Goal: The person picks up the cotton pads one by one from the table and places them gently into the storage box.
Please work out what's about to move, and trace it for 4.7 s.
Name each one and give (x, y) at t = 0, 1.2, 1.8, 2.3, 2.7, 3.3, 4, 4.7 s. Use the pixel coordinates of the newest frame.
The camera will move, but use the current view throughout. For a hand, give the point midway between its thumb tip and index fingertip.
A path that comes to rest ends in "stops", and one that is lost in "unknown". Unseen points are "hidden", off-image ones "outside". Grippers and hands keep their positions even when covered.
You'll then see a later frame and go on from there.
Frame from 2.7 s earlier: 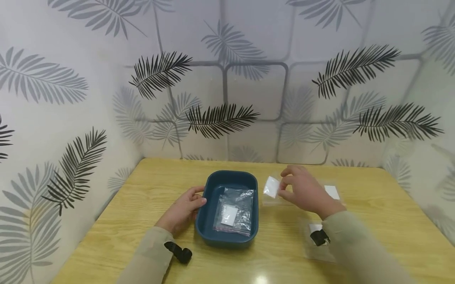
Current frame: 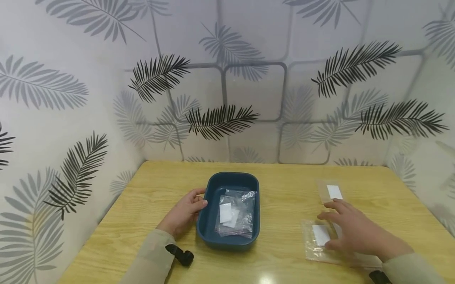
cotton pad in clear zip bag: (320, 239) (321, 237) (314, 231) (296, 219) (278, 209) (255, 200) (238, 199) (238, 210)
right hand: (314, 223) (314, 227) (307, 221) (293, 211) (277, 203) (259, 194) (243, 193) (244, 194)

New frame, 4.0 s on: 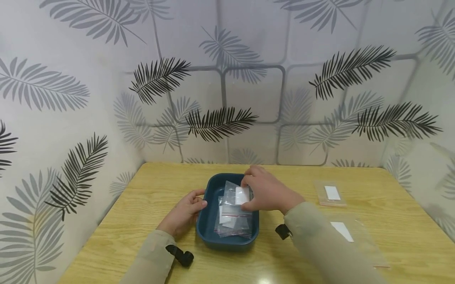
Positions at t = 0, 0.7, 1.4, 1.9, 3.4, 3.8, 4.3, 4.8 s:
cotton pad in clear zip bag: (237, 200) (237, 212) stops
right hand: (242, 193) (243, 194) (258, 195) (284, 201) (332, 225) stops

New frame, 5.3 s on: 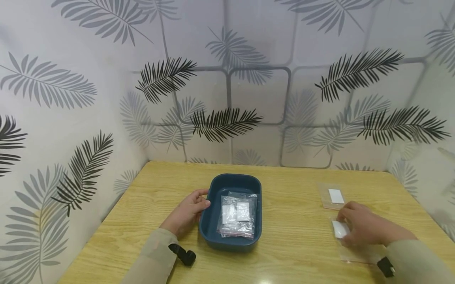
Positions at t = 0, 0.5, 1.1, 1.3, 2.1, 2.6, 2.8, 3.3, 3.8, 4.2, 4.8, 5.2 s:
cotton pad in large clear zip bag: (349, 236) (332, 225) (295, 208) (286, 202) (250, 193) (237, 205) (237, 217) stops
right hand: (332, 225) (316, 214) (284, 198) (277, 193) (245, 184) (235, 185) (236, 185) (246, 185) (268, 185) (289, 185) (319, 186) (328, 190)

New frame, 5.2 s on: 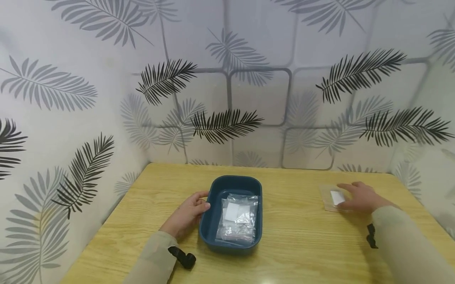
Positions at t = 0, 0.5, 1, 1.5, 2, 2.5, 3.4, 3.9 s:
cotton pad in small clear zip bag: (335, 198) (334, 198) (333, 199) (335, 202) (338, 205) (326, 203) (266, 199) (245, 199)
right hand: (330, 192) (330, 193) (329, 196) (330, 200) (331, 202) (319, 201) (262, 197) (244, 195)

